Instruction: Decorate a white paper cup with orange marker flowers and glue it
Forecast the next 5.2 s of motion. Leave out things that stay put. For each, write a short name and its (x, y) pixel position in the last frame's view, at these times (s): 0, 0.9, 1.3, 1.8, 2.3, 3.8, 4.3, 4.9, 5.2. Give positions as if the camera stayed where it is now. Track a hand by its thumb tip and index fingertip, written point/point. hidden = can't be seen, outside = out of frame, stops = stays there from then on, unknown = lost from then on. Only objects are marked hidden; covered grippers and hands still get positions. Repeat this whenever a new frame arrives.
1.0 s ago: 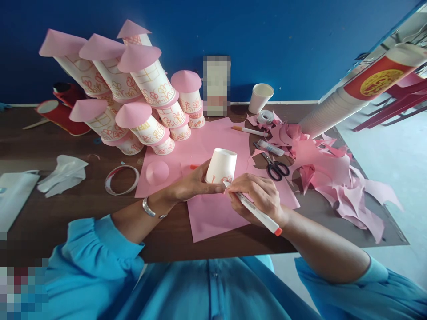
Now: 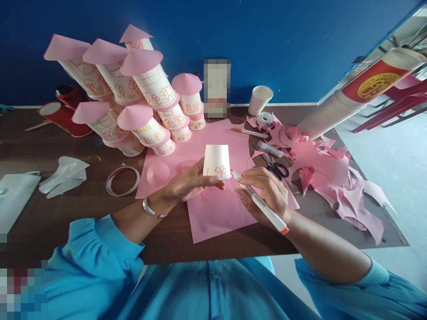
left hand: (219, 181)/(225, 168) (221, 184)/(226, 164) (224, 187)/(229, 164) (223, 183)/(227, 165) (219, 176)/(228, 164) (220, 188)/(226, 163) (221, 190)/(226, 163) stops
right hand: (237, 186)/(238, 184) (234, 187)/(234, 190) (232, 187)/(232, 190) (235, 187)/(233, 190) (233, 186)/(233, 186) (235, 188)/(234, 192) stops

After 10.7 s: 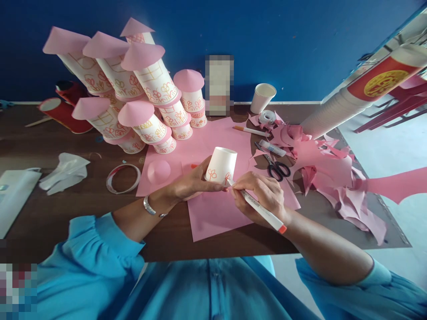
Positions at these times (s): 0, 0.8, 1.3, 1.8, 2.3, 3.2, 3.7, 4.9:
white marker with orange end: (261, 210) (261, 210) (261, 211) (259, 212) (259, 212) (266, 205) (258, 199) (259, 209)
right hand: (234, 185)/(235, 191) (235, 185)/(234, 193) (236, 185)/(236, 193) (233, 188)/(233, 194) (234, 188)/(233, 194) (240, 186)/(241, 182) (235, 183)/(237, 180) (232, 189)/(234, 192)

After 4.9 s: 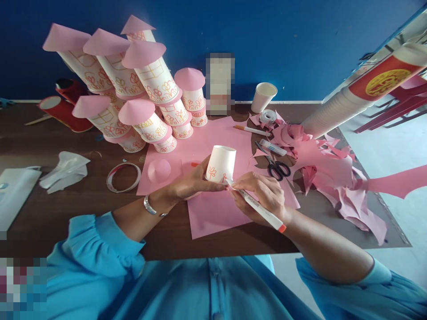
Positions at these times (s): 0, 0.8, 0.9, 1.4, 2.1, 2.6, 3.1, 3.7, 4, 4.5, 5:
right hand: (233, 188)/(235, 191) (232, 188)/(233, 191) (234, 185)/(234, 191) (234, 185)/(235, 191) (238, 182)/(237, 188) (236, 184)/(236, 191) (241, 179)/(240, 187) (236, 184)/(236, 191) (239, 182)/(238, 190) (235, 186)/(235, 192) (234, 184)/(234, 192)

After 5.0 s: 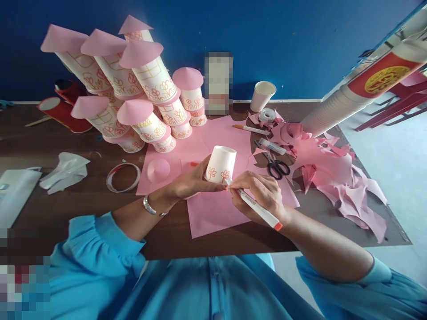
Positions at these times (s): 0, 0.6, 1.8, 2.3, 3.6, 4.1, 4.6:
white paper cup with orange flowers: (221, 165) (221, 156) (222, 165) stops
white marker with orange end: (257, 207) (266, 198) (258, 207) (256, 207) (258, 205) stops
left hand: (227, 189)/(229, 163) (216, 174)/(225, 150) (227, 186)/(228, 160) stops
right hand: (233, 183)/(233, 191) (240, 179)/(241, 178) (232, 185)/(233, 190) (229, 187)/(231, 191) (235, 182)/(235, 189) stops

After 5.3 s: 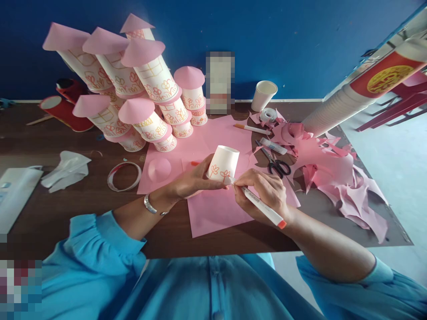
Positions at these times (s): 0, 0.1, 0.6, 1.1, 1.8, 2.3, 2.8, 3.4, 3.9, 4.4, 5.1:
white marker with orange end: (261, 205) (260, 205) (260, 206) (261, 206) (259, 207) (268, 200) (264, 205) stops
left hand: (227, 187)/(230, 161) (228, 187)/(230, 161) (228, 187)/(230, 161) (228, 186)/(230, 162) (228, 187)/(230, 160) (218, 173)/(227, 152) (227, 184)/(231, 162) stops
right hand: (238, 182)/(237, 189) (237, 182)/(237, 189) (236, 183)/(236, 190) (238, 182)/(239, 191) (235, 184)/(235, 191) (240, 180)/(242, 181) (235, 186)/(236, 186) (234, 184)/(234, 188) (233, 186)/(232, 190) (233, 183)/(234, 188) (235, 182)/(236, 188)

